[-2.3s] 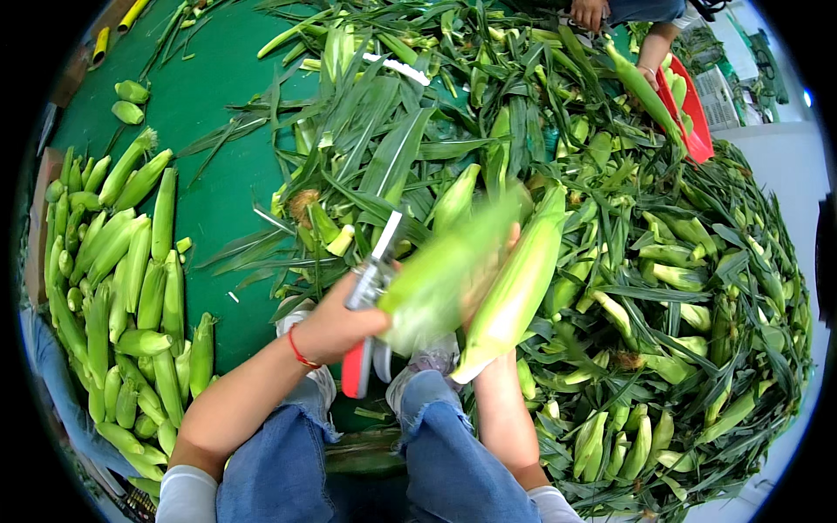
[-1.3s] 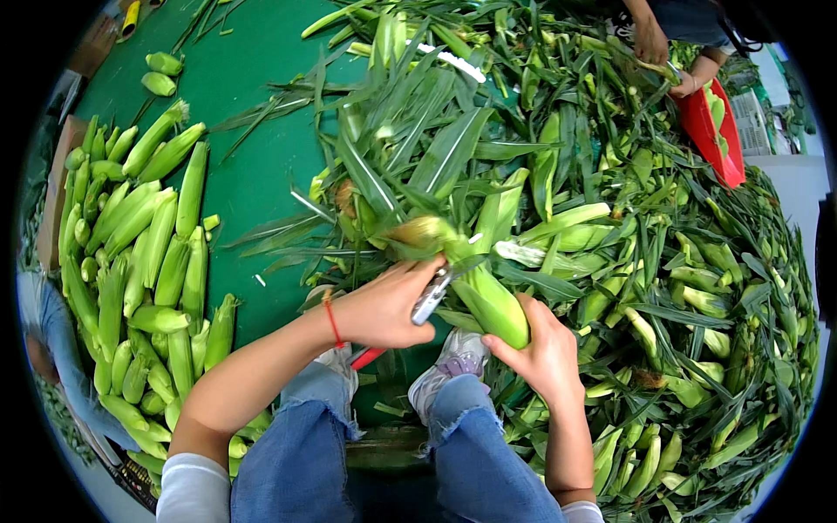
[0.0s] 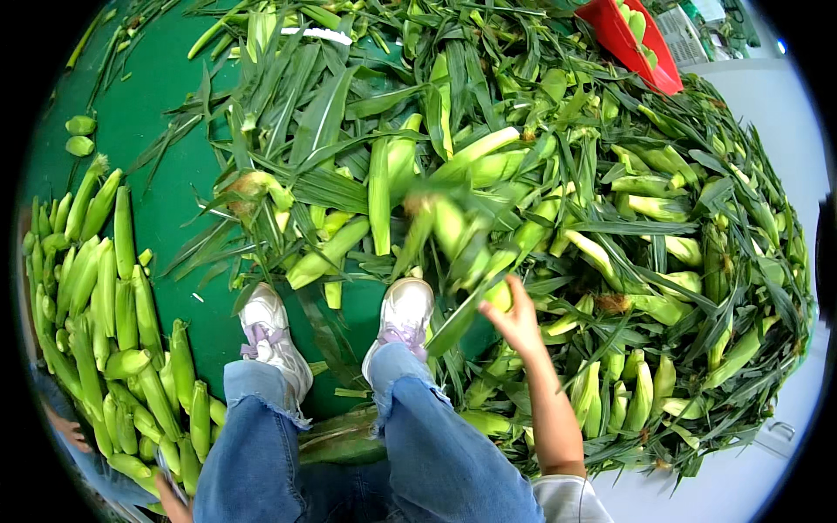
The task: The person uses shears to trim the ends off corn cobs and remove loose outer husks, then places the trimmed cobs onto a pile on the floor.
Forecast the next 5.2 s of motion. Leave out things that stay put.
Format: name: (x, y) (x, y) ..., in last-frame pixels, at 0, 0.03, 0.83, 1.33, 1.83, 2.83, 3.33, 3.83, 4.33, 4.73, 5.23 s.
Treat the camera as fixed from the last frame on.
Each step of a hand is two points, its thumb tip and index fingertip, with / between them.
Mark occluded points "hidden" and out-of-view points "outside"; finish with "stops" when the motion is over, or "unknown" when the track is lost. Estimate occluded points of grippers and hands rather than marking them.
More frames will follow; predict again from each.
red-handled pruning shears: (169, 476) (166, 461) (344, 298) (328, 311) (346, 294) (344, 296) (322, 260) (370, 299) (374, 231) (357, 255) (369, 273)
green corn cob: (468, 248) (478, 232) (443, 230) (506, 214) (500, 206) (410, 264) (458, 265) (463, 240) (451, 250) (460, 259) (453, 277)
left hand: (187, 488)/(158, 462) (183, 473)/(154, 444) (347, 318)/(344, 272) (341, 326)/(351, 279) (367, 313)/(373, 275) (343, 318)/(356, 267) (326, 288)/(327, 245) (380, 336)/(382, 252) (380, 263)/(361, 182) (356, 284)/(346, 210) (374, 308)/(363, 227)
right hand: (481, 307)/(499, 279) (484, 293)/(496, 269) (447, 232)/(451, 208) (555, 204)/(533, 188) (492, 203)/(507, 188) (431, 312)/(456, 263) (467, 303)/(474, 254) (511, 220)/(448, 211) (481, 206)/(427, 217) (483, 216)/(426, 230) (479, 233)/(419, 254)

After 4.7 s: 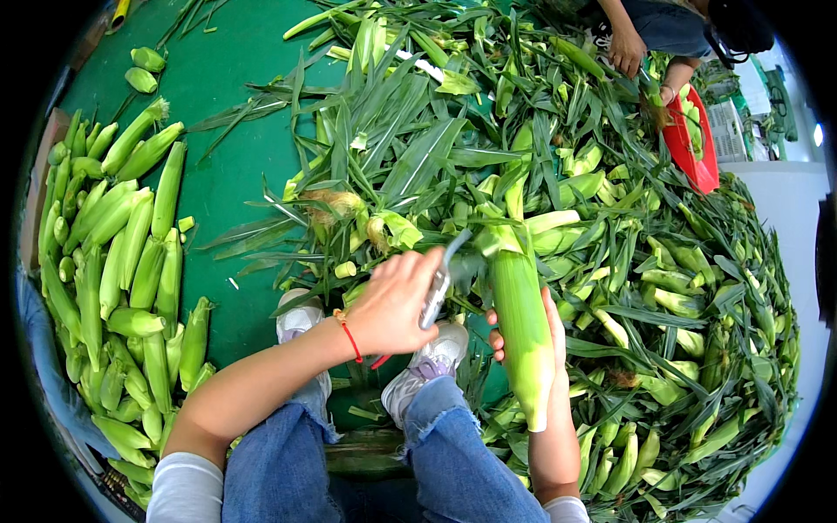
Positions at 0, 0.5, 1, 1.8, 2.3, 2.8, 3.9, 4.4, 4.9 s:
red-handled pruning shears: (435, 295) (444, 315) (430, 315) (396, 260) (419, 247) (423, 282) (432, 261) (409, 257) (396, 261)
green corn cob: (522, 320) (514, 335) (505, 339) (497, 339) (498, 353) (471, 325) (470, 292) (469, 289) (501, 285)
left hand: (425, 320)/(436, 252) (440, 347)/(449, 272) (416, 322)/(431, 297) (398, 297)/(396, 263) (419, 280)/(427, 244) (444, 309)/(451, 257) (462, 292)/(451, 246) (437, 274)/(445, 233) (384, 280)/(408, 242)
right hand: (549, 288)/(499, 288) (545, 302)/(488, 307) (530, 312)/(489, 317) (510, 337)/(503, 306) (513, 366)/(502, 325) (459, 370)/(471, 309) (425, 315)/(476, 276) (431, 332)/(428, 292) (487, 289)/(517, 251)

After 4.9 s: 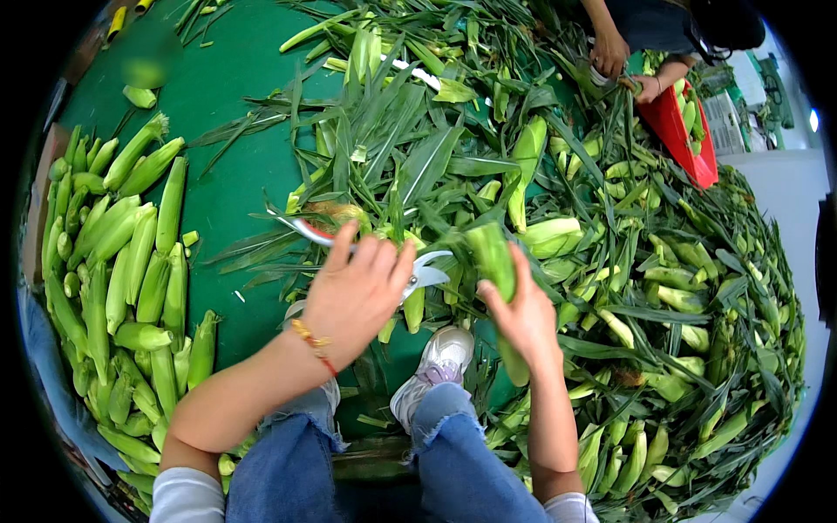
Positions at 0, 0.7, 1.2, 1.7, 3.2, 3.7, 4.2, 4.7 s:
red-handled pruning shears: (392, 268) (174, 492) (199, 473) (127, 490) hidden hidden (220, 407) (451, 250)
green corn cob: (498, 288) (174, 472) hidden hidden hidden hidden hidden hidden
green corn cob: hidden hidden hidden hidden (543, 290) (460, 406) (651, 379) (490, 230)
left hand: (382, 288)/(403, 249) (203, 511)/(174, 494) (217, 488)/(195, 475) (113, 481)/(116, 468) (115, 434)/(131, 420) (129, 425)/(144, 418) (235, 419)/(232, 349) (482, 280)/(468, 227)
right hand: (484, 292)/(513, 254) (582, 331)/(548, 291) (554, 448)/(543, 432) (469, 480)/(481, 465) (521, 317)/(554, 299) (446, 420)/(476, 396) (600, 427)/(680, 379) (489, 301)/(496, 258)

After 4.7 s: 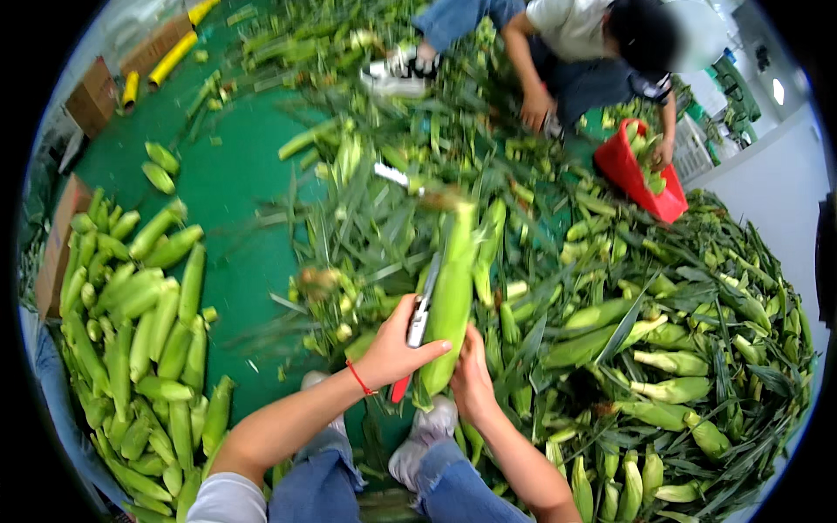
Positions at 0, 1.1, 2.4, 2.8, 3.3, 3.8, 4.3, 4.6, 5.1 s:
red-handled pruning shears: (418, 324) (383, 370) (369, 329) (383, 331) (365, 322) (309, 346) (237, 400) (205, 423) (375, 349)
green corn cob: (449, 307) (464, 353) (456, 368) (429, 363) (412, 352) (340, 340) hidden hidden hidden
green corn cob: hidden (500, 324) (500, 324) (500, 324) (500, 324) (500, 324) (508, 335) (491, 322) (411, 320)
left hand: (443, 345)/(431, 307) (385, 389)/(395, 346) (369, 347)/(373, 305) (402, 344)/(398, 315) (376, 334)/(383, 305) (334, 375)/(319, 326) outside (225, 448)/(208, 410) (407, 365)/(397, 329)
right hand: (452, 361)/(459, 329) (468, 363)/(463, 340) (452, 399)/(474, 363) (422, 397)/(452, 356) (397, 397)/(390, 354) (388, 394)/(375, 365) (512, 355)/(526, 342) (489, 342)/(502, 321) (427, 413)/(413, 399)

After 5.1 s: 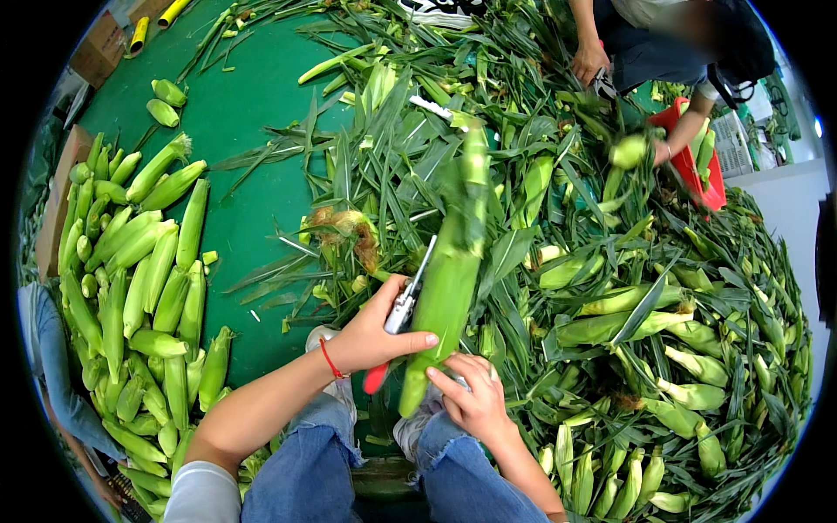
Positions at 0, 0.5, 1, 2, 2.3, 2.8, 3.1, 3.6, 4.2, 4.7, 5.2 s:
red-handled pruning shears: (399, 311) (426, 333) (387, 282) (435, 330) (450, 341) (415, 321) (385, 307) (422, 344) (393, 332) (387, 302) (427, 282)
green corn cob: (447, 281) (470, 280) (563, 297) (535, 319) (519, 313) (461, 297) (426, 278) (477, 289) (463, 308) (481, 325) (494, 332)
loose corn husk: hidden hidden hidden hidden hidden hidden (507, 330) (495, 243) stops
left hand: (436, 335)/(426, 287) (448, 359)/(436, 302) (394, 306)/(387, 268) (463, 338)/(443, 306) (465, 372)/(466, 319) (439, 358)/(430, 297) (421, 321)/(409, 284) (432, 370)/(430, 303) (388, 364)/(408, 296) (387, 325)/(388, 294) (432, 306)/(429, 266)
right hand: (450, 388)/(438, 375) (471, 284)/(481, 271) (600, 295)/(583, 274) (584, 317)/(543, 286) (556, 305)/(517, 279) (467, 334)/(488, 284) (541, 312)/(548, 309) (470, 315)/(486, 288) (469, 365)/(498, 317) (486, 366)/(510, 317) (526, 315)/(474, 328)

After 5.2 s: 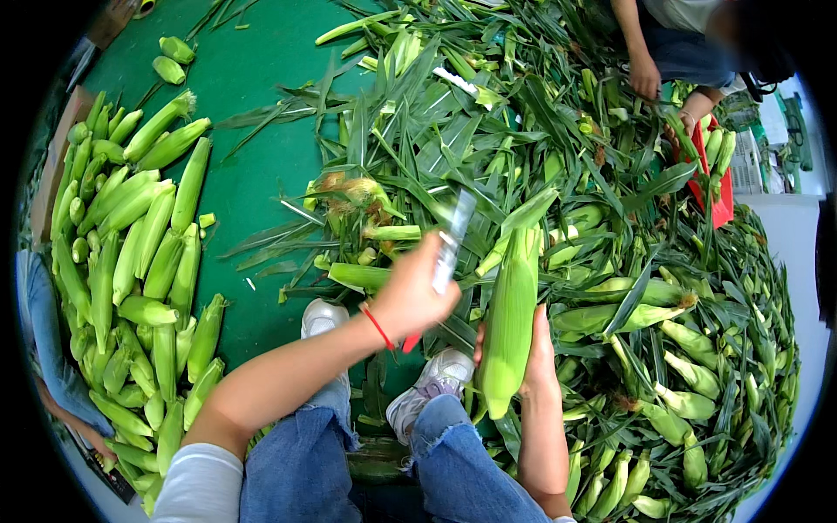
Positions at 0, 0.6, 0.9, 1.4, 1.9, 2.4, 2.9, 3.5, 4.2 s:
red-handled pruning shears: (445, 261) (420, 263) (426, 271) (410, 272) (359, 273) (165, 394) (169, 360) (453, 299) (422, 364)
green corn cob: (510, 320) (463, 315) (475, 294) (461, 312) (449, 327) (179, 353) hidden hidden hidden
green corn cob: hidden hidden hidden hidden hidden hidden (485, 372) (535, 307) (546, 302)
left hand: (448, 287)/(447, 245) (432, 283)/(441, 253) (453, 288)/(452, 254) (418, 287)/(437, 253) (401, 298)/(397, 253) (189, 403)/(158, 382) (184, 381)/(159, 346) (465, 350)/(471, 295) (432, 380)/(448, 344)
right hand: (543, 306)/(488, 314) (452, 349)/(485, 305) (461, 324)/(507, 269) (533, 261)/(481, 240) (479, 281)/(484, 267) (604, 331)/(586, 307) (486, 350)/(501, 338) (631, 291)/(633, 272) (597, 313)/(578, 289)

